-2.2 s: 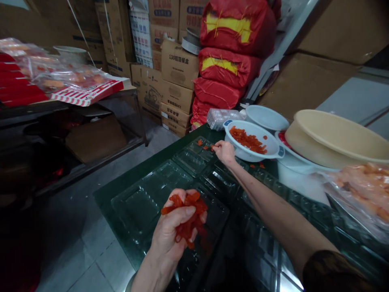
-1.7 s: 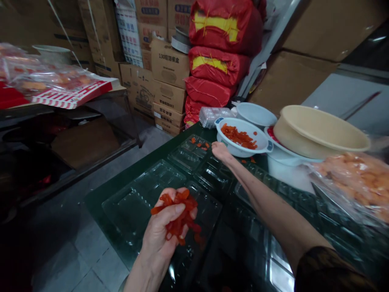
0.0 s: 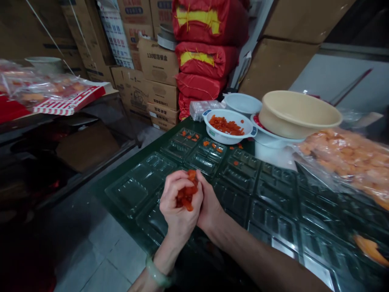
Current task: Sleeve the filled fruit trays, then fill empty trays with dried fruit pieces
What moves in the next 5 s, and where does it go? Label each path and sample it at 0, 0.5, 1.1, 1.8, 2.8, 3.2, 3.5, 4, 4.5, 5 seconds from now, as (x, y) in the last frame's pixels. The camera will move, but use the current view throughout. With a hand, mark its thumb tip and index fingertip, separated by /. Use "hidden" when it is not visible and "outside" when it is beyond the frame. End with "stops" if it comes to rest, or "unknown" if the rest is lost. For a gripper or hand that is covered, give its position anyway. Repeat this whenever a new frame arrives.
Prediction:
handful of orange-red dried fruit pieces: (187, 192) (186, 179) (160, 182) (116, 196) (95, 209) (99, 210) (97, 211) (100, 210) (91, 212) (86, 223)
left hand: (200, 186)/(196, 186) (191, 168)/(180, 170) (163, 175)/(152, 173) (119, 190)/(110, 190) (97, 202)/(90, 202) (102, 202)/(94, 203) (102, 203)/(93, 203) (103, 203)/(94, 203) (95, 204)/(86, 205) (90, 218)/(79, 215)

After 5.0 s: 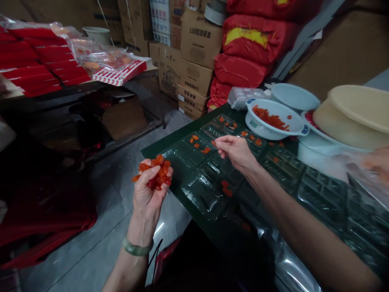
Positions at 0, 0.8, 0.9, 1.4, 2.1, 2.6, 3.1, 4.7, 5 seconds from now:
handful of orange-red dried fruit pieces: (157, 174) (178, 183) (179, 184) (184, 184) (180, 182) (179, 182) (221, 188) (303, 165) (296, 141)
left hand: (161, 171)/(151, 166) (183, 181)/(171, 174) (186, 181)/(174, 175) (190, 181)/(178, 175) (185, 180)/(175, 175) (183, 179)/(172, 174) (233, 185)/(221, 176) (336, 170)/(345, 166) (320, 134)/(299, 131)
right hand: (214, 141)/(215, 141) (227, 157)/(222, 159) (224, 172)/(225, 172) (232, 188)/(224, 185) (233, 163)/(232, 158) (238, 157)/(239, 153) (240, 168)/(225, 170) (283, 155)/(282, 159) (277, 156)/(281, 157)

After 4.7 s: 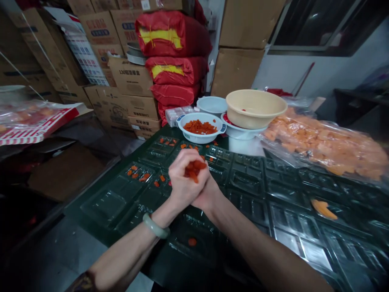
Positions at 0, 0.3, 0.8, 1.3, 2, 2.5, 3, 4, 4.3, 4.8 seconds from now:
handful of orange-red dried fruit pieces: (194, 170) (176, 155) (158, 161) (158, 165) (154, 170) (158, 173) (150, 177) (147, 180) stops
left hand: (207, 167)/(205, 164) (187, 145)/(179, 146) (168, 153)/(159, 153) (167, 156)/(159, 157) (163, 162)/(155, 161) (165, 164)/(158, 161) (158, 169)/(150, 166) (156, 171)/(147, 170) (153, 172)/(146, 170) (157, 174)/(148, 171)
right hand: (189, 164)/(185, 169) (197, 163)/(197, 162) (210, 143)/(210, 145) (211, 144)/(212, 147) (220, 143)/(224, 144) (226, 145)/(227, 141) (226, 154)/(225, 155) (221, 153)/(217, 148) (219, 153)/(214, 151) (209, 161)/(211, 162)

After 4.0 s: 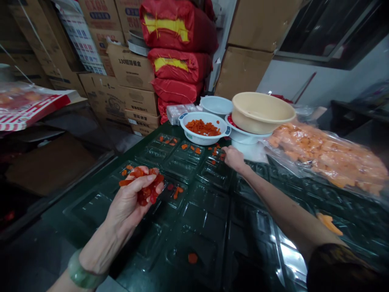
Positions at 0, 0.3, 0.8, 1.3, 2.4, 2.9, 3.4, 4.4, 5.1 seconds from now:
handful of orange-red dried fruit pieces: (146, 187) (144, 187) (146, 190) (148, 196) (183, 272) (160, 222) (120, 236) (118, 242) (118, 244)
left hand: (157, 176)/(147, 174) (154, 178)/(145, 174) (158, 180)/(148, 176) (159, 187)/(148, 181) (201, 262)/(202, 277) (175, 213)/(160, 209) (133, 226)/(119, 222) (132, 233)/(119, 227) (132, 234)/(119, 229)
right hand: (225, 157)/(220, 151) (222, 156)/(217, 154) (211, 164)/(214, 165) (230, 161)/(230, 162) (192, 220)/(189, 228) (207, 214)/(208, 217) (204, 186)/(205, 191) (214, 178)/(220, 177) (202, 198)/(201, 199)

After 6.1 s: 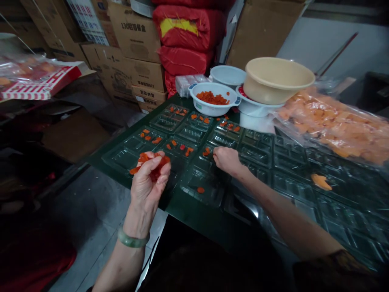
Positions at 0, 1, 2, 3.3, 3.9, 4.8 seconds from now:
handful of orange-red dried fruit pieces: (153, 166) (173, 165) (196, 148) (197, 149) (193, 156) (191, 175)
left hand: (161, 161)/(152, 158) (185, 160)/(175, 156) (206, 149)/(199, 143) (205, 150)/(198, 145) (201, 156)/(195, 150) (200, 170)/(192, 166)
right hand: (216, 155)/(216, 157) (220, 170)/(217, 171) (264, 129)/(261, 128) unknown

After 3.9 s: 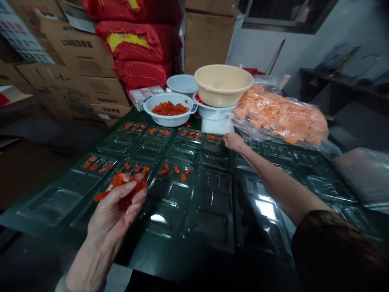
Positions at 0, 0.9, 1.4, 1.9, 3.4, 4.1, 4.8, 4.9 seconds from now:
handful of orange-red dried fruit pieces: (125, 190) (121, 216) (129, 214) (170, 234) (111, 179) (58, 236) (130, 207) (133, 208)
left hand: (137, 185)/(128, 180) (132, 207)/(122, 203) (141, 205)/(134, 201) (189, 215)/(189, 225) (119, 179)/(112, 178) (69, 229)/(65, 226) (140, 202)/(134, 199) (142, 203)/(136, 200)
right hand: (225, 139)/(224, 140) (203, 169)/(204, 160) (211, 166)/(210, 161) unknown

